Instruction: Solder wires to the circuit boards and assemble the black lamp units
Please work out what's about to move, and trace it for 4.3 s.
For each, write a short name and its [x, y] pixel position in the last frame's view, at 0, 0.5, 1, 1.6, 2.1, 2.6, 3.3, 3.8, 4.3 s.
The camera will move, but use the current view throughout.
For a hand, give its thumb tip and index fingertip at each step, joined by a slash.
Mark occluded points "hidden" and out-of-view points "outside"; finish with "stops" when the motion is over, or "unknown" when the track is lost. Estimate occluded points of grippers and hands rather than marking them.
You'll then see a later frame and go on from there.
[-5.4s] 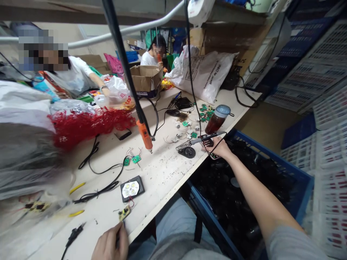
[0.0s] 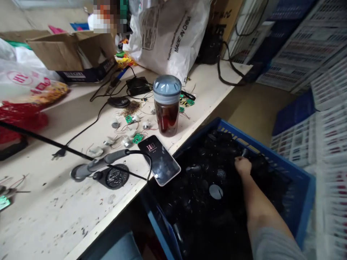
black lamp unit body: [216, 195] [218, 197] outside hidden outside outside outside outside outside

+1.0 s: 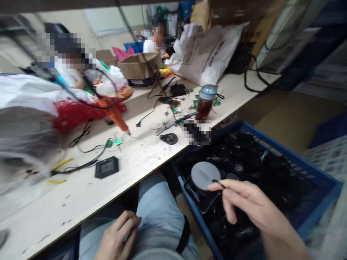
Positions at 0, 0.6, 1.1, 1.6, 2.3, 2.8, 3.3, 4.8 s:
black lamp unit body: [206, 185] [66, 215] [80, 200] [88, 201] [82, 199] [92, 196] [91, 194] [95, 196]
black lamp cover with bracket: hidden [19, 236] [59, 205] [65, 204] [60, 202] [72, 198] [70, 194] [75, 195]
orange electric screwdriver: [114, 115] [114, 115] [114, 115] [114, 115] [114, 115] [114, 115] hidden outside
black lamp power cord with plug: [218, 183] [51, 249] hidden hidden [63, 240] [80, 232] hidden hidden
left hand: [137, 231]/[141, 230] outside/[35, 227] [33, 217]/[56, 203] [40, 216]/[71, 200] [34, 211]/[76, 198] [73, 207]/[57, 201] [71, 199]/[58, 191] [78, 204]/[70, 188]
right hand: [220, 189]/[203, 189] outside unknown

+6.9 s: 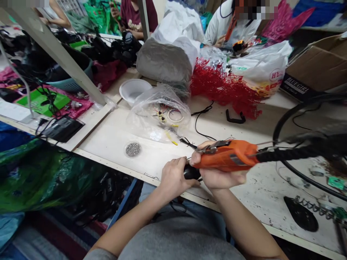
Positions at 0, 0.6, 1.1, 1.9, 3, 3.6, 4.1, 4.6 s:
black lamp unit body: [191, 171] [176, 179] [175, 180] [181, 171] [189, 169] stops
black lamp cover with bracket: [191, 170] [176, 178] [174, 180] [181, 169] [189, 168] stops
orange electric screwdriver: [225, 157] [189, 179] [182, 182] [201, 212] [334, 167] [323, 160] stops
left hand: [193, 178]/[187, 166] [182, 188]/[171, 167] [180, 187]/[174, 169] [179, 182]/[174, 167] [192, 183]/[179, 165] [185, 183]/[179, 164] stops
right hand: [250, 172]/[209, 148] [216, 191]/[176, 160] [210, 190]/[175, 161] [226, 215]/[186, 182] [291, 174]/[321, 173] [186, 180]/[191, 154] [186, 178]/[191, 154] [184, 183]/[192, 150]

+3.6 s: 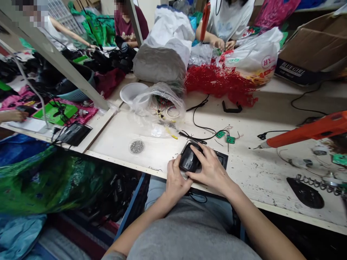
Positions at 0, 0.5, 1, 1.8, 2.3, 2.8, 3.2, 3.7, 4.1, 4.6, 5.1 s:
black lamp cover with bracket: [191, 157] [190, 157] [191, 157] [195, 153] [223, 135] stops
black lamp power cord with plug: [195, 196] [195, 196] [195, 196] [195, 196] [195, 196] [207, 200] [188, 194] [204, 208] [228, 177] stops
left hand: [188, 172]/[179, 155] [185, 172]/[178, 155] [186, 173]/[179, 157] [187, 172]/[179, 158] [188, 171]/[179, 157] [189, 170]/[179, 157] [189, 169]/[179, 156] [190, 168]/[179, 156] [195, 169]/[180, 156] [185, 169]/[183, 162] [181, 167]/[185, 166]
right hand: [188, 170]/[190, 145] [188, 168]/[190, 145] [186, 172]/[191, 141] [193, 163]/[197, 135] [214, 142]/[228, 126] [197, 200]/[193, 197] [178, 197]/[181, 197] [198, 211]/[200, 205] [221, 179]/[217, 183] [220, 182]/[210, 175] [221, 180]/[213, 173]

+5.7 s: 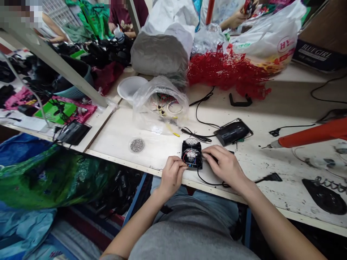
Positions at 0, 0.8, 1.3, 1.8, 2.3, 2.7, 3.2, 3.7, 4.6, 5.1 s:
left hand: [183, 165]/[187, 166] [187, 162]/[188, 164] [185, 158]/[186, 160] [194, 171]/[183, 165] [192, 170]/[184, 164] [194, 171]/[186, 156] [194, 172]/[186, 161] [194, 173]/[184, 163] [185, 170]/[188, 155] [183, 169]/[190, 160]
right hand: [205, 153]/[200, 154] [207, 151]/[201, 153] [205, 150]/[200, 152] [200, 150]/[199, 152] [196, 150]/[199, 152] [196, 147]/[199, 151] [196, 148]/[198, 151] [195, 148]/[198, 153] [196, 156]/[195, 159] [195, 150]/[192, 154]

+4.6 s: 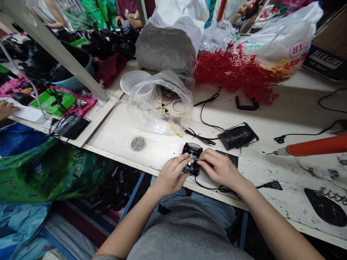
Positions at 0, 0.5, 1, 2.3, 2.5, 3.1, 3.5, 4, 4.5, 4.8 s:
left hand: [187, 172]/[192, 157] [185, 171]/[194, 162] [186, 171]/[193, 163] [186, 170]/[193, 163] [186, 170]/[192, 162] [186, 170]/[191, 162] [186, 170]/[187, 153] [193, 173]/[184, 148] [194, 169]/[184, 148] [193, 167]/[184, 149]
right hand: [200, 158]/[198, 162] [199, 153]/[196, 156] [199, 152]/[197, 156] [199, 152]/[197, 156] [200, 152]/[197, 155] [199, 152]/[196, 155] [202, 156]/[199, 159] [198, 156]/[196, 159] [199, 155]/[198, 159] [209, 155]/[208, 158]

